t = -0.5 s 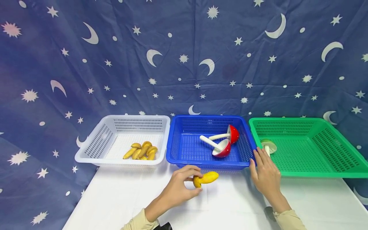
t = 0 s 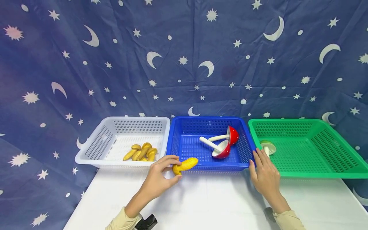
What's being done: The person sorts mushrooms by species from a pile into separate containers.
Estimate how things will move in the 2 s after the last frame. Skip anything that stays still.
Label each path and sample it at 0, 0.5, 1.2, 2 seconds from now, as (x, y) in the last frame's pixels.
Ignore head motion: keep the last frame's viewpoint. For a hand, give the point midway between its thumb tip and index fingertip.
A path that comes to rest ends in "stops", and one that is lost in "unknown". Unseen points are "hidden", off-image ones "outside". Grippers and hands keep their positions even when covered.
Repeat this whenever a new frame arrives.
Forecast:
yellow toy mushroom: (186, 165) (163, 154) (143, 148) (120, 145)
left hand: (180, 171) (158, 159) (138, 152) (118, 147)

